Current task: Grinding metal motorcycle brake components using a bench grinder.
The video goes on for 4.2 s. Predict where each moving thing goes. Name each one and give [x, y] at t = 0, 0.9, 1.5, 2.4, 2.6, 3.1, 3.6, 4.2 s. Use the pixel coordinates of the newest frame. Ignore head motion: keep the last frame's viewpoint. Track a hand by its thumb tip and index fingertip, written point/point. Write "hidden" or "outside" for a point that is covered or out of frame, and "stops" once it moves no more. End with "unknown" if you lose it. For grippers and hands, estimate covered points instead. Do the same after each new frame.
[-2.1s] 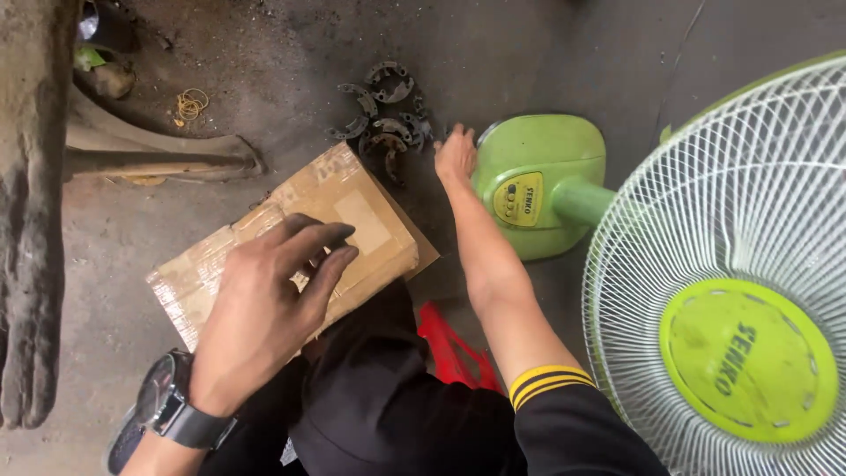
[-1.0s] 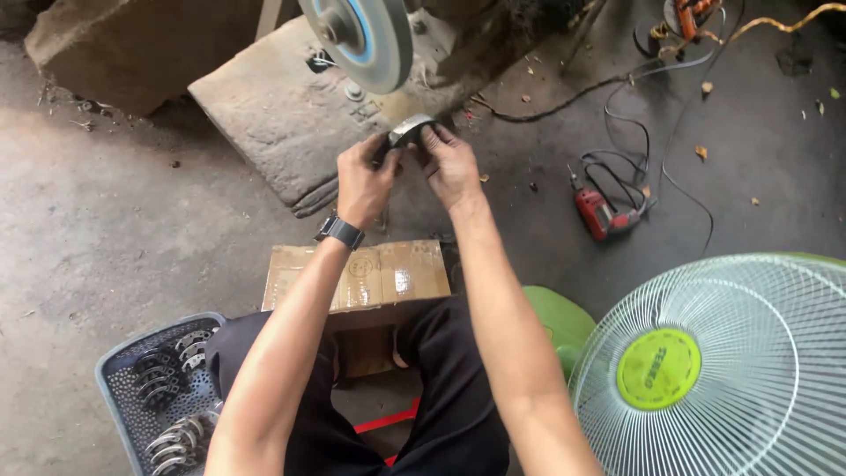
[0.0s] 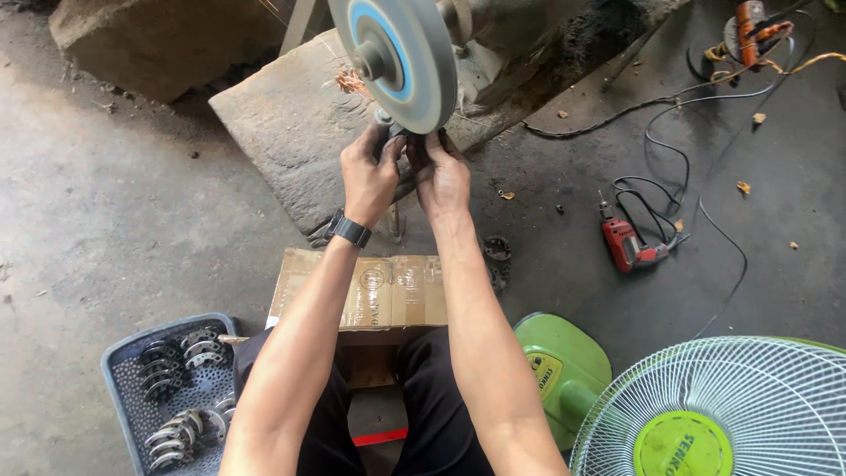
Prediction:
curved metal brake shoe: [411, 138] [407, 143] [408, 138] [405, 145] [403, 140] [387, 143] [406, 138] [398, 137]
left hand: [397, 139]/[391, 130] [396, 144]/[389, 133] [401, 151]/[395, 140] [401, 149]/[393, 144] [395, 153]/[391, 144] [379, 162]/[372, 147] [400, 148]/[391, 128] [393, 148]/[383, 131]
right hand: [433, 132]/[428, 122] [435, 133]/[428, 123] [433, 130]/[428, 119] [438, 134]/[430, 128] [429, 132]/[423, 120] [414, 134]/[409, 124] [436, 128]/[429, 122] [425, 133]/[421, 125]

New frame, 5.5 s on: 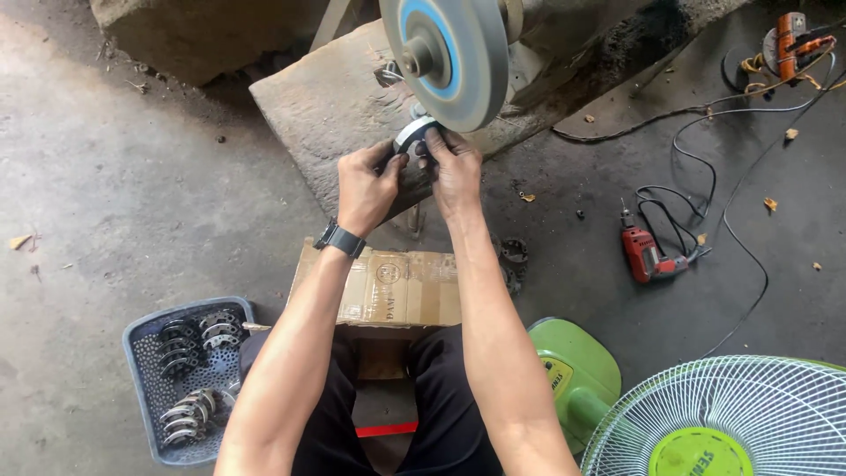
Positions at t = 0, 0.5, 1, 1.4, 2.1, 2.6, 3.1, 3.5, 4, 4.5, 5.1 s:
left hand: [403, 156]/[398, 136] [420, 152]/[414, 132] [416, 151]/[411, 134] [409, 145]/[408, 130] [406, 145]/[401, 123] [403, 145]/[398, 129] [382, 149]/[379, 128] [401, 150]/[396, 132] [393, 146]/[387, 127] [401, 146]/[396, 127] [383, 149]/[377, 128]
right hand: [430, 130]/[427, 126] [449, 127]/[447, 117] [448, 131]/[447, 124] [439, 127]/[439, 119] [439, 129]/[434, 122] [437, 130]/[432, 123] [418, 134]/[413, 129] [429, 129]/[426, 122] [425, 127]/[422, 121] [435, 130]/[431, 124] [423, 133]/[416, 127]

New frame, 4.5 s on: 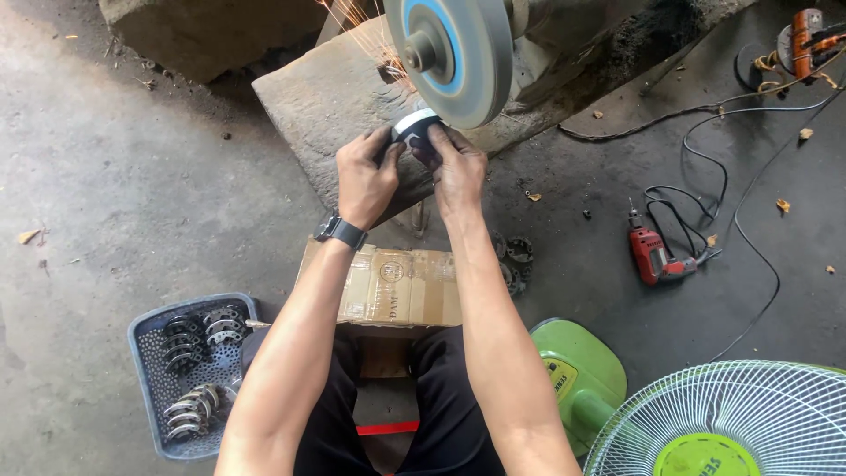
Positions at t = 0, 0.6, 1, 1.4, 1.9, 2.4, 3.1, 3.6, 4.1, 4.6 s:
curved metal brake shoe: [415, 127] [400, 132] [436, 136] [440, 134] [428, 134] [421, 134] [442, 130] [441, 132] [438, 127] [448, 136]
left hand: [400, 146]/[395, 127] [382, 149]/[376, 129] [430, 154]/[423, 136] [433, 148]/[426, 128] [422, 149]/[415, 128] [403, 154]/[395, 131] [436, 139]/[431, 131] [435, 142]/[431, 130] [424, 141]/[418, 127] [439, 147]/[431, 135]
right hand: [434, 130]/[431, 124] [422, 133]/[415, 127] [458, 128]/[458, 117] [465, 124]/[460, 118] [455, 123]/[450, 119] [440, 136]/[434, 125] [471, 121]/[465, 110] [470, 124]/[466, 114] [462, 125]/[462, 113] [473, 123]/[468, 112]

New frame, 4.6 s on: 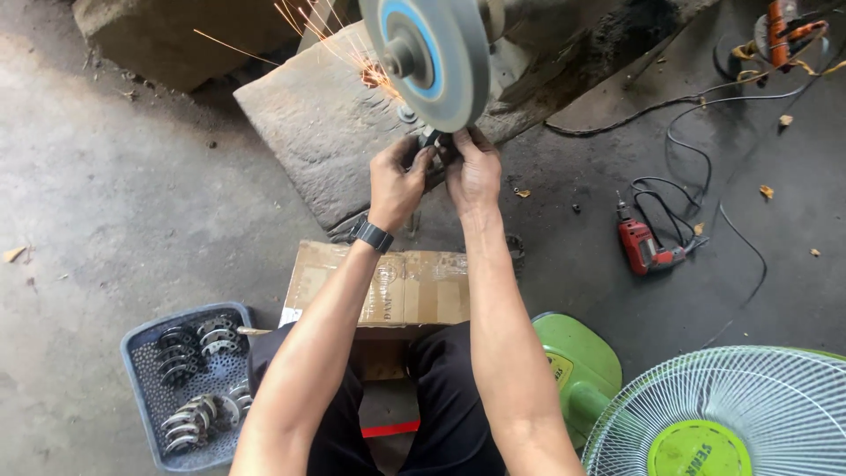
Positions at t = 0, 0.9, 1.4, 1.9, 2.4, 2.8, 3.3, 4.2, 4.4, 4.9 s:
curved metal brake shoe: [436, 139] [420, 137] [424, 138] [442, 138] [407, 135] [423, 130] [403, 134] [414, 129] [409, 127] [400, 126]
left hand: [428, 150]/[419, 139] [409, 158]/[405, 144] [419, 143]/[414, 131] [432, 139]/[429, 130] [387, 153]/[382, 137] [414, 148]/[406, 133] [382, 151]/[374, 130] [404, 146]/[396, 126] [395, 147]/[388, 128] [380, 146]/[378, 127]
right hand: [461, 125]/[456, 114] [438, 133]/[436, 119] [452, 132]/[445, 122] [469, 130]/[461, 120] [423, 138]/[416, 127] [446, 128]/[440, 115] [418, 137]/[409, 124] [438, 128]/[434, 117] [428, 128]/[422, 120] [416, 129]/[411, 120]

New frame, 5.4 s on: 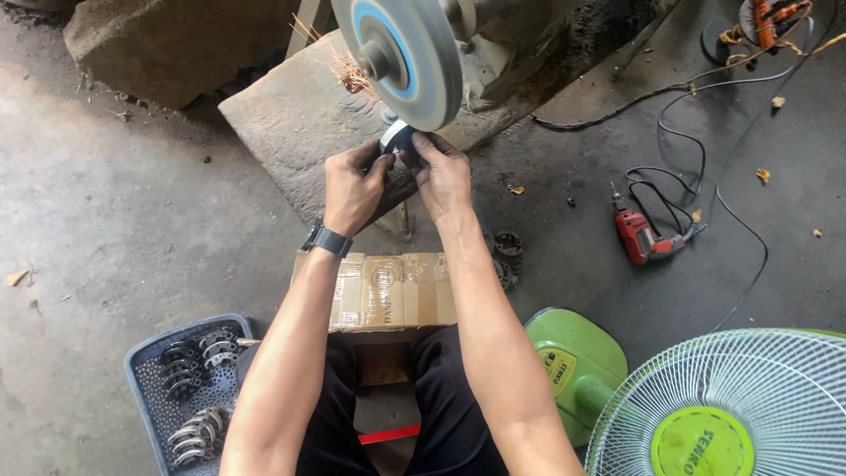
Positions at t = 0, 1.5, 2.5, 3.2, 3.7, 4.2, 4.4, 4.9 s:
curved metal brake shoe: [397, 138] [384, 135] [391, 132] [393, 129] [369, 140] [389, 133] [387, 126] [380, 128]
left hand: [388, 159]/[385, 140] [373, 157]/[369, 137] [374, 152]/[369, 130] [376, 150]/[369, 129] [347, 159]/[344, 135] [377, 153]/[374, 140] [374, 149]/[369, 131] [367, 145]/[360, 130]
right hand: [421, 135]/[419, 125] [406, 136]/[402, 127] [408, 134]/[404, 130] [411, 131]/[407, 127] [384, 142]/[379, 137] [411, 133]/[406, 128] [406, 130]/[401, 124] [402, 132]/[396, 126]

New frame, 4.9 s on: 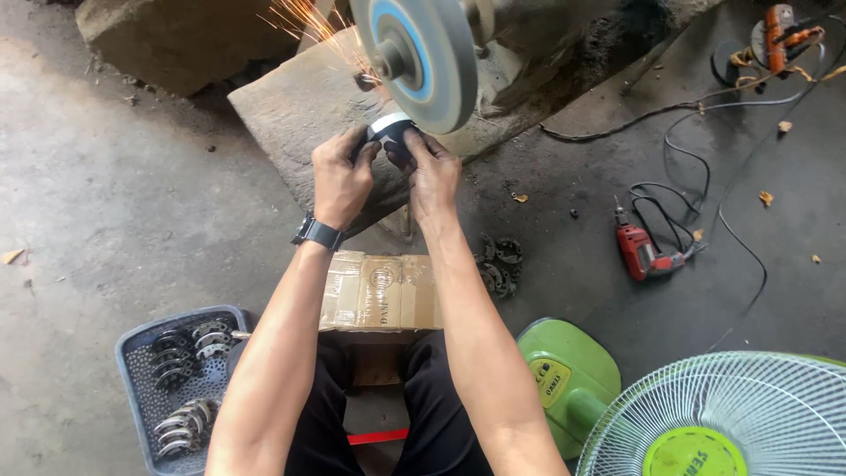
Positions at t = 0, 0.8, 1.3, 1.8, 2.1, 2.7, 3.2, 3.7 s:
curved metal brake shoe: [389, 128] [441, 135] [431, 129] [404, 134] [418, 135] [427, 131] [399, 142] [284, 252]
left hand: [376, 145]/[369, 129] [423, 132]/[424, 142] [412, 137]/[413, 133] [395, 155]/[395, 153] [392, 149]/[388, 128] [407, 141]/[406, 117] [375, 166]/[368, 145] [287, 300]/[276, 273]
right hand: [410, 133]/[404, 127] [458, 144]/[451, 143] [445, 131]/[437, 130] [418, 131]/[411, 126] [437, 141]/[430, 128] [446, 139]/[441, 127] [416, 141]/[410, 134] [294, 232]/[285, 227]

